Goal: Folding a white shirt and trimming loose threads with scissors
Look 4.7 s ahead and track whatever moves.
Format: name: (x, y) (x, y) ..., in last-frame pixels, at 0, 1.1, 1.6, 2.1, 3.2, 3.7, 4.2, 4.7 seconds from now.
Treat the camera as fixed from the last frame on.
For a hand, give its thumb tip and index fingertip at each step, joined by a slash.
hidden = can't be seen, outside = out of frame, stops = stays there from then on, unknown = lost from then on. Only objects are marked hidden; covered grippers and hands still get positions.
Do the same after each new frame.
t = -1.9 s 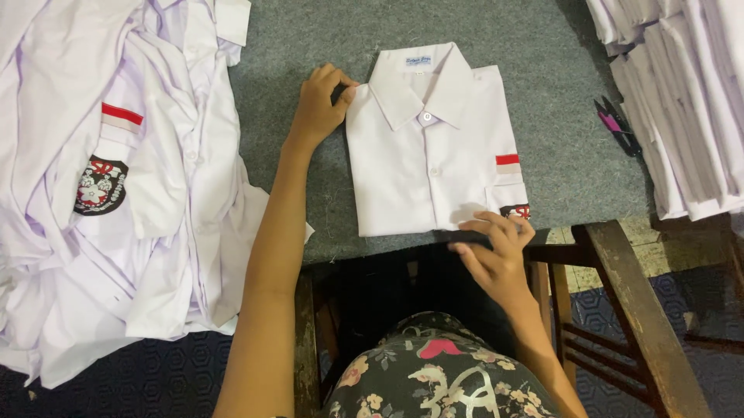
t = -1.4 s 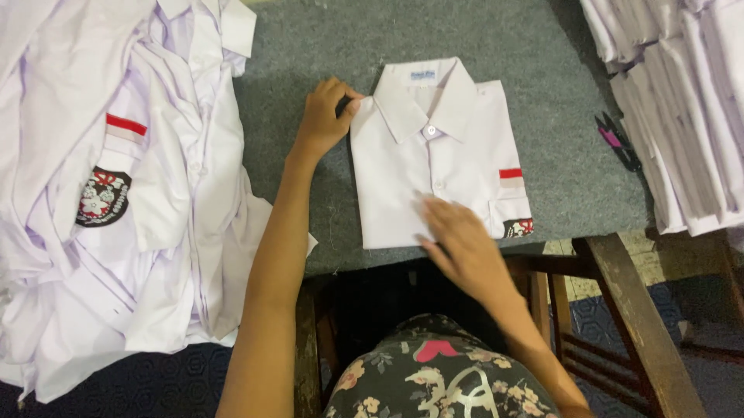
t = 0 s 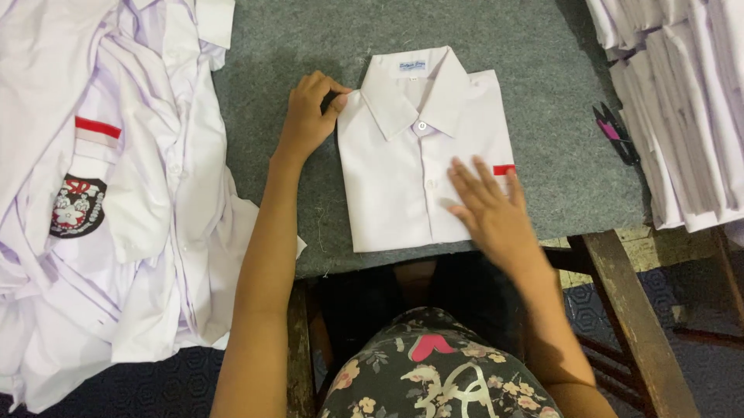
left hand: (347, 96)/(349, 95) (339, 91)/(347, 95) (342, 93)/(348, 94) (373, 93)/(383, 81) (392, 118)/(374, 79) (392, 116)/(371, 72) (384, 112)/(353, 74) (396, 132)/(366, 94)
right hand: (449, 212)/(449, 170) (459, 209)/(449, 175) (474, 174)/(476, 148) (505, 185)/(510, 152) (454, 96)/(460, 69) (457, 84)/(461, 65) (469, 86)/(470, 63) (452, 117)/(465, 80)

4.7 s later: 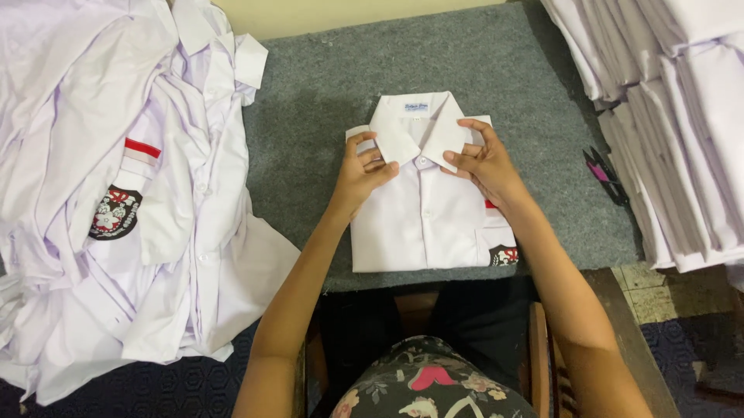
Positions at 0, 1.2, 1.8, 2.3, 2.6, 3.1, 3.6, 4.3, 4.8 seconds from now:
left hand: (396, 168)/(372, 134) (402, 174)/(381, 158) (395, 338)/(401, 327) (353, 223)/(343, 199) (358, 188)/(347, 179) (351, 173)/(347, 197) (351, 171)/(348, 192) stops
right hand: (448, 157)/(461, 125) (443, 177)/(458, 146) (452, 296)/(461, 312) (492, 257)/(481, 246) (506, 251)/(499, 237) (520, 252)/(525, 230) (509, 278)/(506, 261) (517, 265)/(531, 246) (483, 274)/(484, 287)

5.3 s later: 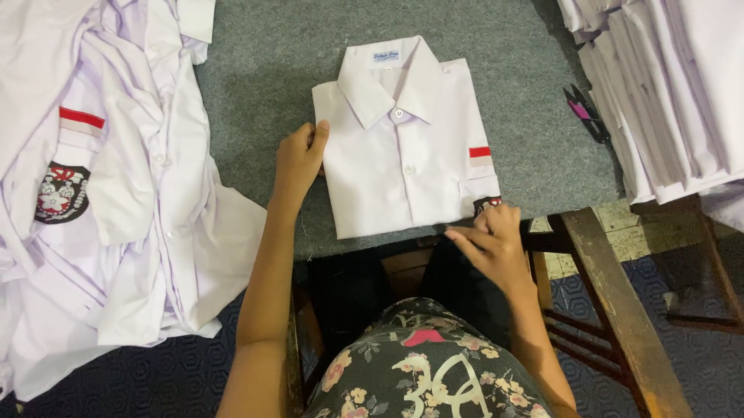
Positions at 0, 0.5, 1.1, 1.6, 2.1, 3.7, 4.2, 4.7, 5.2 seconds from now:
folded white shirt: (405, 146) (404, 146) (403, 146) (403, 147) (411, 138) hidden outside outside outside
left hand: (321, 124)/(321, 147) (321, 123)/(323, 146) (322, 124)/(323, 146) (328, 127)/(325, 139) (350, 114)/(333, 94) unknown
right hand: (448, 233)/(450, 230) (414, 234)/(412, 225) (421, 235)/(420, 234) (462, 165)/(479, 149) (467, 106)/(477, 126) unknown

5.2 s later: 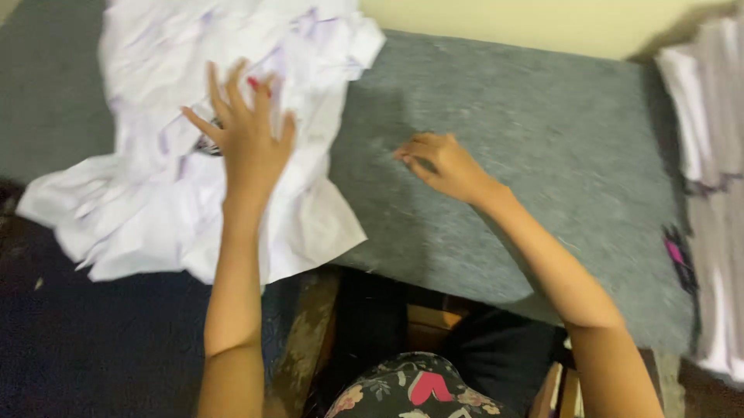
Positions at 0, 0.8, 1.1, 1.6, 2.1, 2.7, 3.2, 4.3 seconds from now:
unbuttoned white shirt: (192, 70) (192, 70) (248, 118) (461, 198) (607, 241) (531, 233) (525, 237) (483, 246)
left hand: (289, 118)/(274, 80) (220, 82)/(181, 62) (330, 197)/(341, 177) (435, 265)/(440, 249) (440, 214)/(441, 207) (408, 293)/(403, 311) (457, 220)/(428, 230) (538, 238)/(560, 213)
right hand: (404, 159)/(393, 158) (348, 156)/(339, 156) (382, 93)/(353, 108) (544, 124)/(536, 122) outside (576, 235)/(563, 211) (642, 271)/(657, 289) (633, 288)/(619, 266)

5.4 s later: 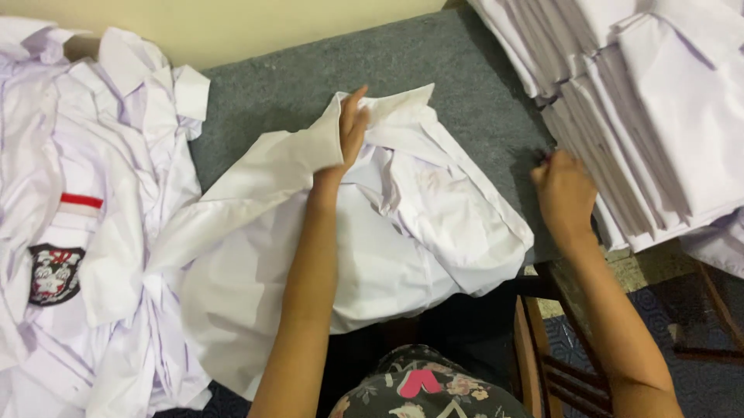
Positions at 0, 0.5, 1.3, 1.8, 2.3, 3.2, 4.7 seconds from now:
unbuttoned white shirt: (366, 226) (360, 215) (318, 155) (325, 153) (329, 164) (327, 167) (317, 145)
black and pink thread snips: (546, 158) (430, 77) (393, 20) outside (402, 25) (403, 31) (403, 45)
left hand: (363, 113)/(364, 87) (339, 106)/(328, 70) (326, 10)/(319, 30) outside/(326, 28) outside (326, 34)/(329, 46) (327, 17)/(345, 59)
right hand: (544, 168)/(555, 172) (404, 84)/(413, 90) (343, 48)/(358, 60) outside (369, 58)/(377, 66) (358, 60)/(363, 57) (395, 81)/(389, 44)

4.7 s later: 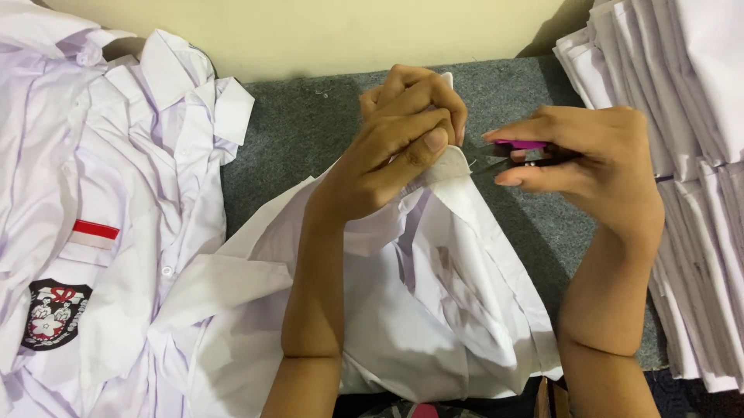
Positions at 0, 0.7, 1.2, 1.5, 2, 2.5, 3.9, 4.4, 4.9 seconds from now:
unbuttoned white shirt: (393, 276) (394, 278) (392, 278) (392, 279) (393, 279) (392, 280) (384, 289) (386, 290) (390, 269)
black and pink thread snips: (520, 152) (523, 161) (521, 162) (521, 160) (518, 155) (535, 143) (482, 183) (552, 143) (512, 167)
left hand: (447, 131)/(445, 167) (451, 129)/(452, 156) (448, 129)/(449, 161) (451, 126)/(449, 157) (449, 127)/(443, 159) (450, 125)/(446, 157) (454, 133)/(441, 79) (453, 135)/(451, 97) (351, 105)/(397, 107)
right hand: (495, 188)/(493, 137) (489, 191)/(492, 147) (490, 188)/(495, 154) (490, 184)/(495, 151) (490, 181)/(494, 150) (502, 165)/(511, 137) (484, 182)/(462, 159) (503, 140)/(537, 141) (456, 199)/(512, 181)

